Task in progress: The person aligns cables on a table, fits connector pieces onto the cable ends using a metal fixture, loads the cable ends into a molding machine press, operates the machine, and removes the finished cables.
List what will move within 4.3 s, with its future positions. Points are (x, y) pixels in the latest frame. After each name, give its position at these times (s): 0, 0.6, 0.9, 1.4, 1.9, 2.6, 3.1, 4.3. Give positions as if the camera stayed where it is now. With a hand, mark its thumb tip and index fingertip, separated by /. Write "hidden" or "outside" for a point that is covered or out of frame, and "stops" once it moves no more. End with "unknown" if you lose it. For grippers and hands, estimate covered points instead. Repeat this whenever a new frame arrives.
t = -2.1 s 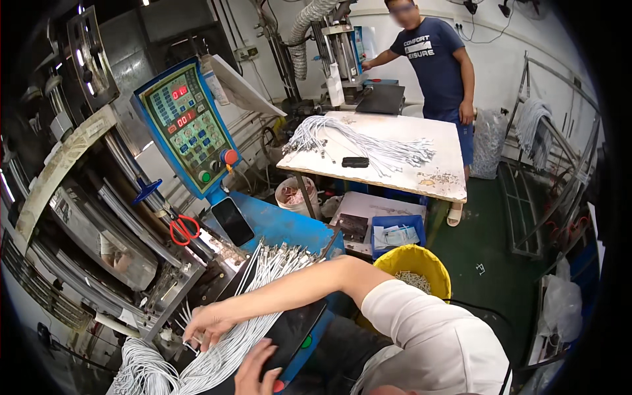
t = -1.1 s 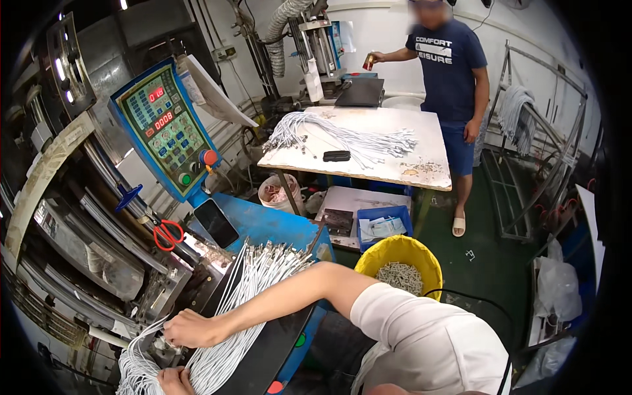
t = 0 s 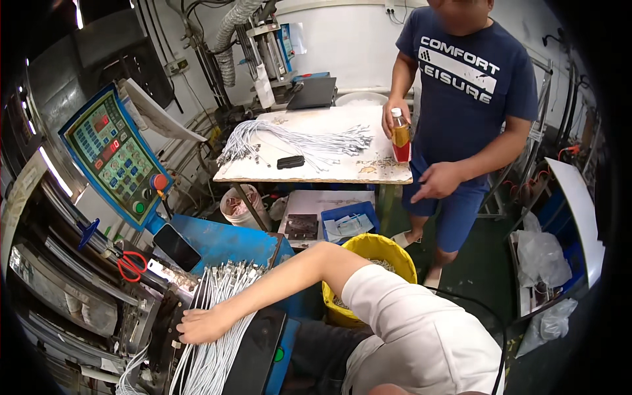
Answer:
black plastic case: (290, 162) (290, 162) (290, 162) (290, 162) (290, 162) (286, 173) (219, 228) (276, 156)
small bunch of white cables: hidden (183, 341) (194, 348) (199, 341) (200, 348) (201, 353) (204, 349) (210, 341)
left hand: outside outside outside outside outside outside outside (191, 394)/(186, 393)
right hand: (201, 343)/(191, 339) (198, 308)/(189, 306) (213, 296)/(201, 297) (229, 282)/(218, 284) (264, 172)/(267, 159) (296, 178)/(292, 167) (247, 201)/(213, 195) (281, 162)/(279, 151)

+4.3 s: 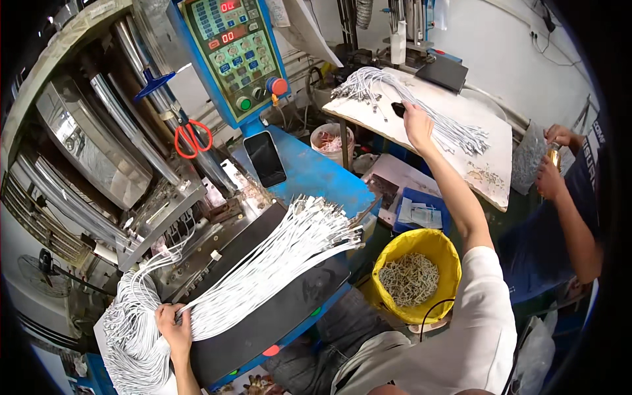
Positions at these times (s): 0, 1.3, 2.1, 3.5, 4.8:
black plastic case: (399, 110) (410, 129) stops
metal fixture bar: (196, 276) (196, 276) (196, 276) (219, 297) (224, 290)
small bunch of white cables: (237, 268) (256, 263) (252, 333) (237, 327) (258, 342)
left hand: (185, 313)/(181, 311) (239, 331)/(232, 321) (237, 321)/(250, 320) (238, 324)/(237, 319) (237, 318)/(248, 322)
right hand: (400, 117)/(402, 105) (273, 217)/(264, 214) (241, 309)/(209, 291) (219, 303)/(239, 308) (243, 317)/(233, 291)

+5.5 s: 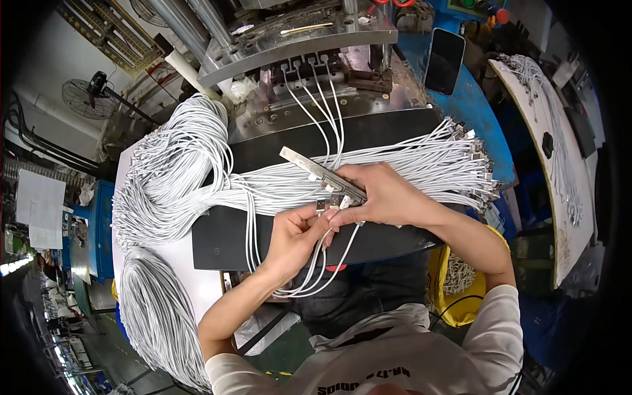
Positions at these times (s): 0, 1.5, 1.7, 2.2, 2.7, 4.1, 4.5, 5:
metal fixture bar: (325, 175) (355, 201) (380, 175) (377, 137) (377, 137) hidden (382, 138) (367, 109)
metal fixture bar: hidden hidden hidden hidden hidden (262, 136) (275, 131) (275, 131)
small bunch of white cables: (324, 114) (324, 114) (324, 114) (322, 105) (326, 105) (202, 160) hidden hidden
small bunch of white cables: (324, 257) (381, 267) (433, 264) (440, 241) (440, 241) (440, 241) (369, 189) (351, 138)
left hand: (332, 210)/(339, 220) (336, 218)/(343, 239) (272, 196)/(274, 187) (313, 100)/(317, 103) (315, 119)/(326, 114) (186, 153)/(203, 180) (335, 187)/(331, 196) (365, 194)/(349, 181)
right hand: (335, 218)/(331, 183) (360, 226)/(372, 211) (370, 189)/(377, 182) (343, 82)/(349, 78) (328, 45)/(330, 46) (262, 122)/(274, 108) (420, 173)/(424, 153) (402, 105)/(405, 120)

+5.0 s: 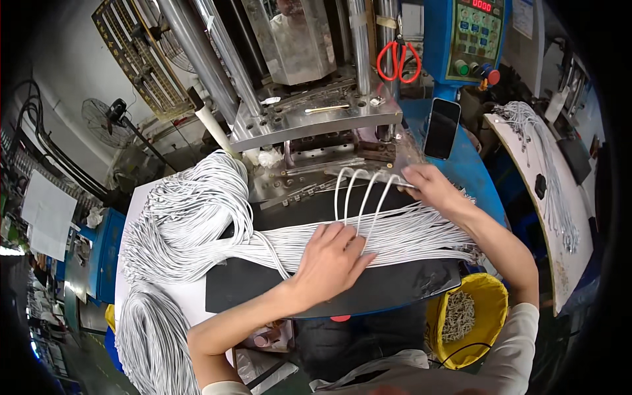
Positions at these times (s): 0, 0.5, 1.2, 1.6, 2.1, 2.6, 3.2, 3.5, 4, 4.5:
small bunch of white cables: (359, 205) (343, 189) stops
left hand: (369, 253)/(356, 243) (352, 172)/(338, 176) (349, 157)/(316, 133) (340, 366)/(341, 343) (274, 318)/(299, 336) (302, 332)/(320, 344) (263, 353)/(341, 376) (227, 329)/(294, 370) (191, 379)/(243, 382) (412, 313)/(415, 311)
right hand: (404, 173)/(406, 186) (348, 118)/(346, 110) (337, 153)/(325, 128) (397, 321)/(376, 289) (416, 302)/(398, 269) stops

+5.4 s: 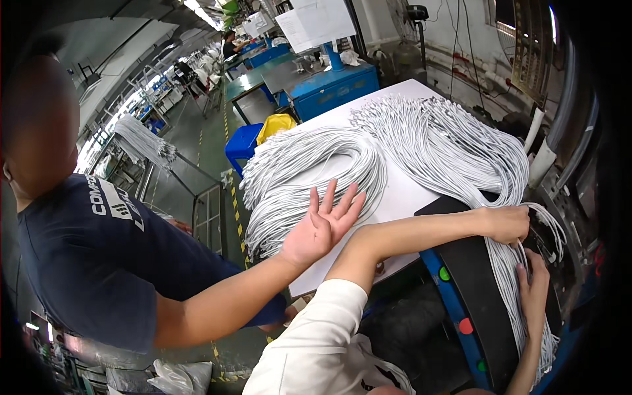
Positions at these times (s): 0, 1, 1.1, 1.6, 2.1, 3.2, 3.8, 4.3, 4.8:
metal fixture bar: (536, 236) (536, 236) (536, 236) (536, 236) (536, 236) (556, 298) (536, 277) (528, 282) (534, 287)
small bunch of white cables: (522, 255) (532, 282) (526, 279) (540, 286) (513, 321) (478, 297) (472, 304) (476, 302) (481, 308)
left hand: (514, 247)/(516, 237) (524, 264)/(530, 259) (520, 268)/(525, 258) (515, 216)/(518, 216) (508, 332)/(505, 338) (511, 284)/(504, 292) (502, 295)/(496, 301) (510, 294)/(503, 303) (519, 277)/(506, 293)
right hand: (525, 267)/(530, 250) (531, 313)/(540, 301) (528, 308)/(535, 297) (544, 344)/(554, 336) (534, 311)/(540, 304) (536, 308)/(531, 306) (526, 277)/(511, 285) (531, 279)/(519, 292) (527, 291)/(524, 280)

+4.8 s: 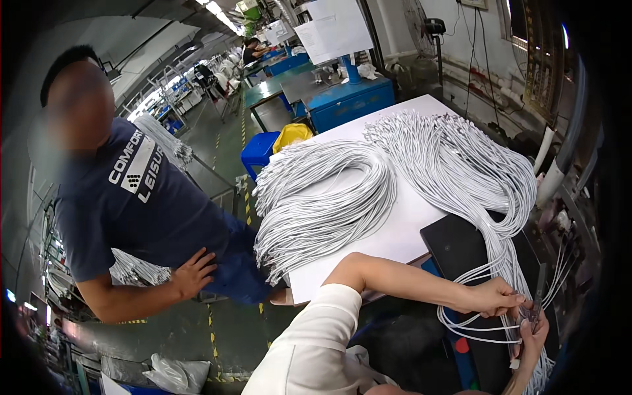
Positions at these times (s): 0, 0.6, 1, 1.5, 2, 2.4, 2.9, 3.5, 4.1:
metal fixture bar: hidden hidden hidden hidden hidden hidden hidden (553, 261) (552, 276)
metal fixture bar: (532, 314) (521, 312) (533, 318) (519, 313) (543, 330) hidden hidden hidden (550, 331)
small bunch of white cables: (557, 276) (557, 276) (557, 276) (557, 276) (558, 276) (558, 275) (554, 268) (513, 191) hidden
small bunch of white cables: (479, 331) (476, 333) (488, 330) (478, 338) (498, 365) (511, 348) stops
left hand: (520, 303)/(505, 318) (509, 320)/(500, 322) (516, 311)/(502, 327) (509, 316)/(493, 330) (519, 310)/(524, 300) (561, 290)/(556, 292) (550, 279)/(545, 287) (506, 154)/(504, 165) (544, 271)/(520, 291)
right hand: (526, 317)/(525, 305) (502, 330)/(521, 303) (528, 314)/(535, 305) (510, 329)/(524, 316) (534, 346)/(533, 352) (554, 322)/(558, 322) (583, 247)/(586, 245) (556, 271)/(560, 272) (542, 351)/(548, 348)

